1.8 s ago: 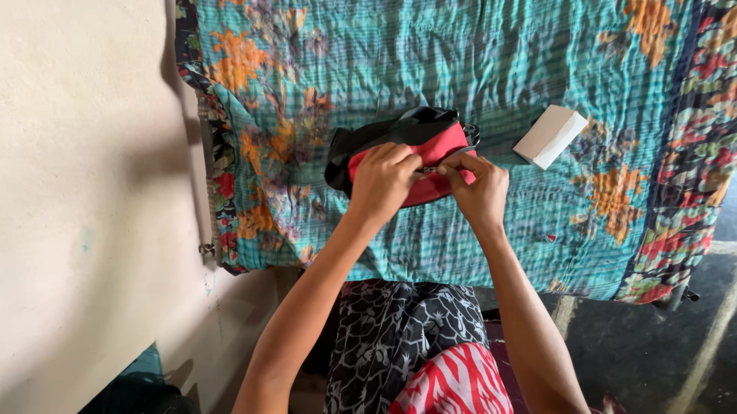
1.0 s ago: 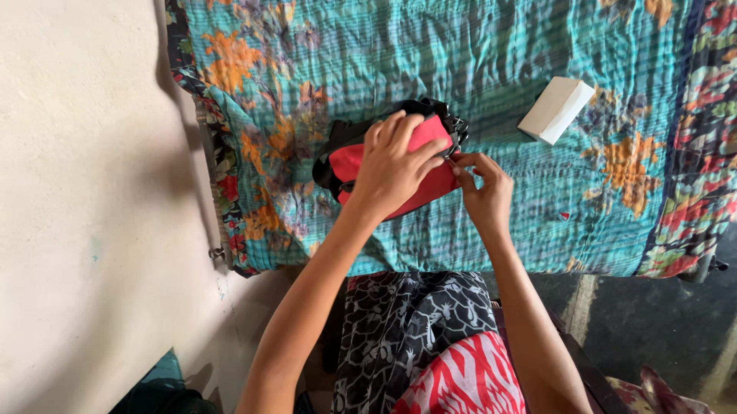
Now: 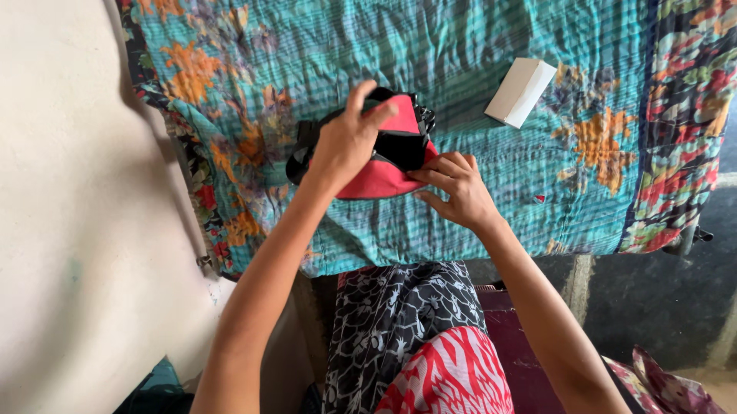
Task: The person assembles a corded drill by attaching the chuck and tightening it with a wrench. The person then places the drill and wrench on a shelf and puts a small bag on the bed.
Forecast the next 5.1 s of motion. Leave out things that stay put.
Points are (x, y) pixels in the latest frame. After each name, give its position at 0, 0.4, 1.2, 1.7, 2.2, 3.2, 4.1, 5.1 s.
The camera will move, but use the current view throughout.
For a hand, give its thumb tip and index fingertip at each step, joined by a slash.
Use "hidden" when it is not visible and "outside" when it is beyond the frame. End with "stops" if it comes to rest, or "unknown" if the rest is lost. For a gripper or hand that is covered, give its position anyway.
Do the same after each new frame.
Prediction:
red and black zippered bag: (366, 149) (366, 158) (358, 147) (357, 164) (363, 155) (361, 156) (361, 153) (357, 160)
small white box: (521, 92) (528, 92) (377, 156) (361, 170) hidden hidden hidden hidden
left hand: (367, 126)/(392, 106) (374, 181)/(384, 136) (349, 160)/(375, 126) (346, 157)/(373, 143) (344, 180)/(343, 153) (347, 170)/(347, 159) (370, 171)/(361, 159) (410, 149)/(403, 148)
right hand: (419, 197)/(413, 176) (506, 106)/(542, 103) (402, 166)/(385, 149) (374, 168)/(369, 157) (349, 183)/(354, 152) (361, 177)/(360, 165) (383, 159)/(385, 156) (434, 148)/(428, 144)

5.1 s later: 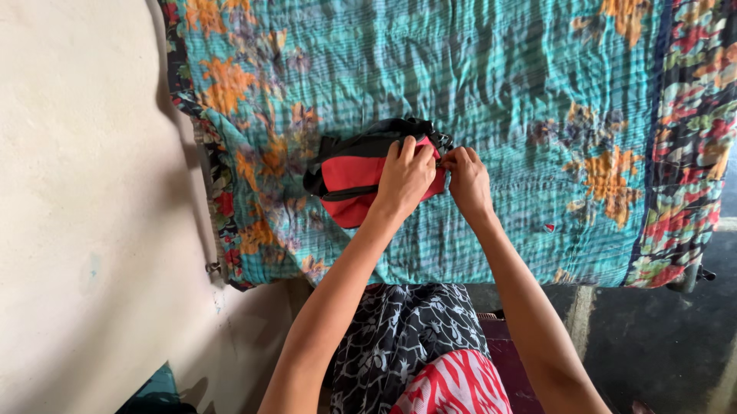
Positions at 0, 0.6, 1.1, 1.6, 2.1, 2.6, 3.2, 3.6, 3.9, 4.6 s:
red and black zippered bag: (378, 173) (381, 169) (380, 193) (374, 244) (367, 257) outside hidden hidden hidden hidden
left hand: (430, 164)/(424, 162) (388, 224)/(366, 167) (308, 178)/(306, 167) (364, 221)/(350, 185) (370, 244)/(357, 179) outside/(1, 260) unknown
right hand: (454, 164)/(448, 159) (439, 139)/(444, 134) (438, 176)/(443, 155) (394, 241)/(405, 207) (382, 260)/(380, 228) outside/(237, 399) unknown

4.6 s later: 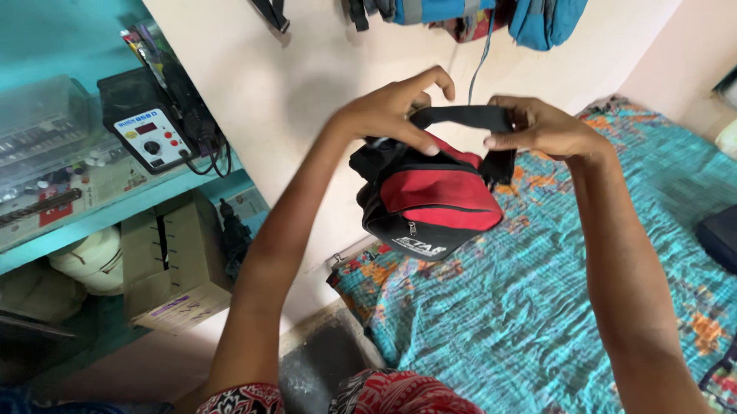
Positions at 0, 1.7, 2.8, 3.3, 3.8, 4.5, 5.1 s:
red and black zippered bag: (434, 201) hidden hidden outside outside outside hidden

